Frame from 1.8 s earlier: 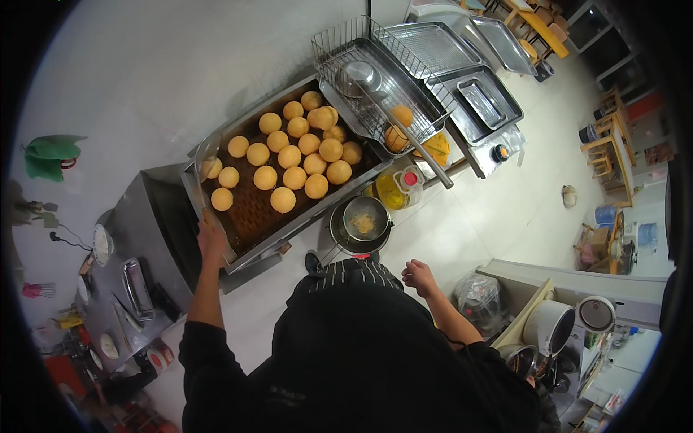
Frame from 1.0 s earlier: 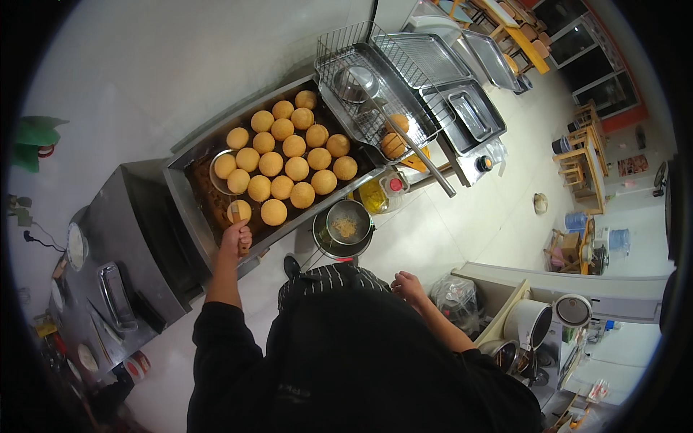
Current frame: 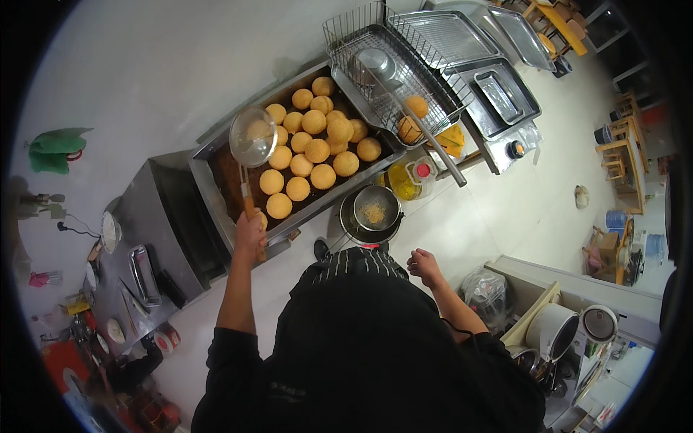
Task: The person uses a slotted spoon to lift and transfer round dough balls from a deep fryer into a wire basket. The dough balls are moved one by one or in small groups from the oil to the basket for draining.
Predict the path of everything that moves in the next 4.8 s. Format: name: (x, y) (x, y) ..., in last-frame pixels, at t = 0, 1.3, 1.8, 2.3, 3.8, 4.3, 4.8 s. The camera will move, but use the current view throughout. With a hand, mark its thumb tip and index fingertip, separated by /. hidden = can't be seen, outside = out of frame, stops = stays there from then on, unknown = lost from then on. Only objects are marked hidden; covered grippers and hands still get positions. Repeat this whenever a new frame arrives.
mesh skimmer with wooden handle: (252, 137) (261, 180) (279, 123) (241, 135) (271, 124) (241, 152) (230, 211)
left hand: (260, 213)/(260, 211) (271, 225)/(275, 224) (299, 186)/(295, 187) (251, 207)/(247, 203) (287, 190)/(284, 191) (250, 226)/(248, 222) (234, 266)/(234, 266)

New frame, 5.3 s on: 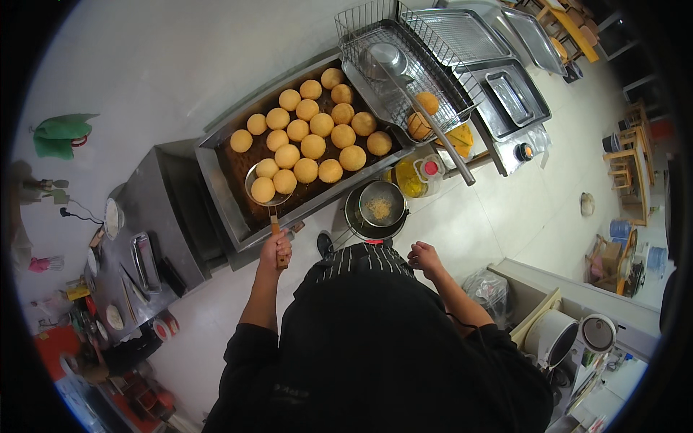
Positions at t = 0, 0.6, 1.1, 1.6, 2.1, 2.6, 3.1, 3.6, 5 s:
mesh skimmer with wooden handle: (267, 184) (272, 129) (283, 109) (210, 140) (226, 162) (256, 163) (276, 115) (230, 175) (293, 109)
round golden dough ball: (262, 189) (270, 133) hidden hidden hidden hidden hidden hidden hidden
left hand: (281, 232)/(285, 231) (296, 184)/(290, 187) (292, 175)/(293, 173) (217, 207)/(210, 201) (238, 214)/(239, 216) (276, 204)/(272, 209) (289, 187)/(287, 183) (237, 238)/(236, 238) (305, 175)/(302, 173)

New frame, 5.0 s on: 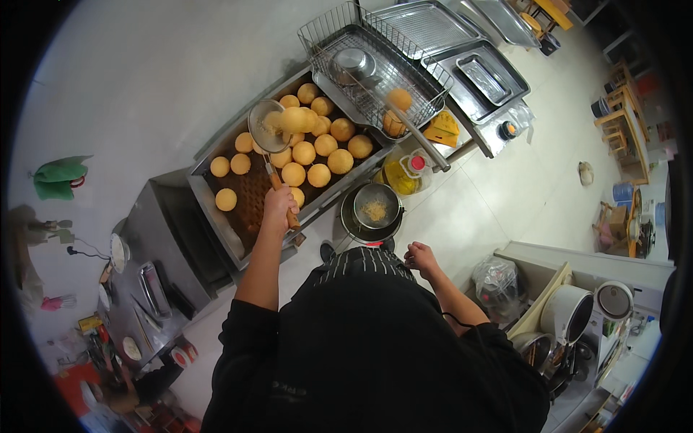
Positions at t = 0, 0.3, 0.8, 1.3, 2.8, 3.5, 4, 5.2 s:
mesh skimmer with wooden handle: (270, 127) (246, 140) (198, 168) (211, 175) (221, 175) (241, 226) (255, 193) (257, 134)
round golden dough ball: hidden hidden hidden hidden (243, 236) (249, 231) (251, 197) hidden
left hand: (289, 187)/(287, 186) (259, 208)/(259, 203) (214, 227)/(212, 227) (219, 224)/(218, 224) (238, 242)/(238, 238) (260, 277)/(262, 277) (272, 240)/(276, 237) (281, 204)/(279, 198)
right hand: (409, 247)/(408, 252) (411, 247)/(410, 253) (407, 247)/(406, 253) (404, 259)/(403, 265) (403, 247)/(402, 254) (404, 247)/(404, 253) (407, 242)/(406, 248) (361, 218)/(362, 226)

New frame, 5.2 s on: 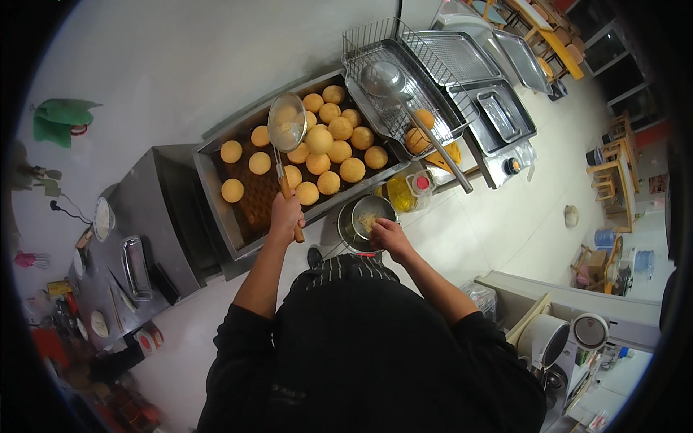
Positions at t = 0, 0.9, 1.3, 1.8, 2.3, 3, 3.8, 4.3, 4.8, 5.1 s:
mesh skimmer with wooden handle: (287, 122) (254, 90) (300, 138) (332, 147) (403, 213) (389, 219) (258, 185) (219, 157) (300, 120) (276, 156)
left hand: (298, 198)/(296, 192) (280, 199)/(312, 204) (296, 180)/(340, 185) (320, 192)/(360, 200) (367, 279)/(382, 295) (333, 277)/(335, 289) (240, 296)/(248, 298) (216, 273)/(201, 266) (228, 280)/(206, 265) (225, 280)/(208, 266)
right hand: (373, 225)/(373, 233) (306, 201)/(303, 202) (322, 214)/(322, 221) (351, 232)/(351, 237) (414, 298)/(413, 291) (387, 287)/(393, 283) (331, 230)/(335, 225) (279, 193)/(268, 183) (352, 189)/(350, 181) (334, 216)/(332, 208)

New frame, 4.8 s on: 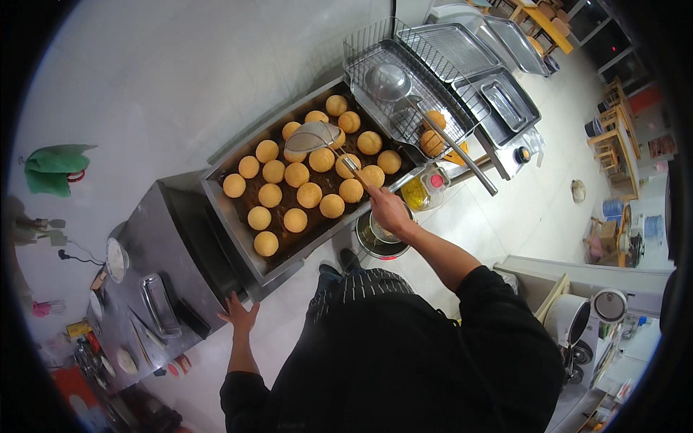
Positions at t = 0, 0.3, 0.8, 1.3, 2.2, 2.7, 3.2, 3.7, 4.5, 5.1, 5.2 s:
mesh skimmer with wooden handle: (313, 136) (292, 176) (356, 131) (362, 141) (327, 167) (274, 167) (311, 107) (314, 151) (334, 128) (302, 148) (295, 153)
right hand: (375, 201)/(372, 193) (359, 230)/(356, 222) (399, 207)/(400, 200) (409, 229)/(411, 224) (362, 221)/(366, 223) (322, 242)/(321, 238) (374, 166)/(376, 159) (382, 204)/(381, 199) (381, 174)/(384, 174) (353, 212)/(355, 211) (345, 220)/(347, 217)

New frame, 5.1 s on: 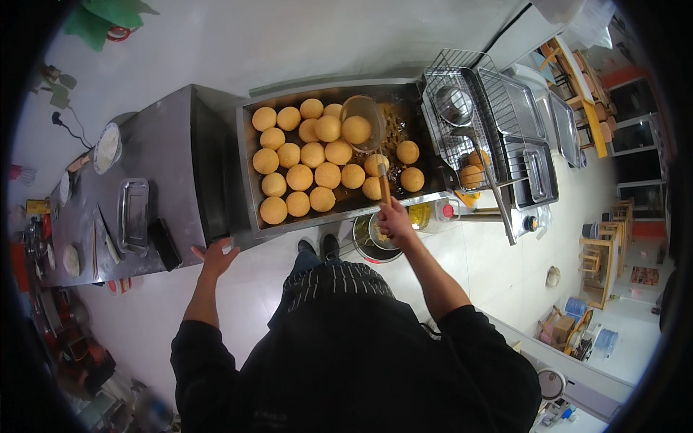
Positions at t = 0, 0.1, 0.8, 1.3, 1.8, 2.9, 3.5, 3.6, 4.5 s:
mesh skimmer with wooden handle: (362, 123) (354, 125) (419, 143) (409, 162) (378, 144) (280, 174) (333, 150) (336, 148) (331, 143)
round golden dough ball: (412, 179) (412, 179) (412, 179) (415, 177) (372, 162) hidden hidden hidden hidden
round golden dough ball: (407, 152) (407, 152) (407, 152) (401, 154) (367, 135) hidden hidden hidden hidden
right hand: (381, 205)/(383, 204) (371, 209)/(374, 207) (445, 219)/(447, 213) (424, 229)/(427, 233) (385, 215)/(389, 219) (335, 248)/(337, 250) (360, 227)/(362, 231) (365, 229)/(366, 232) (368, 221)/(370, 224)

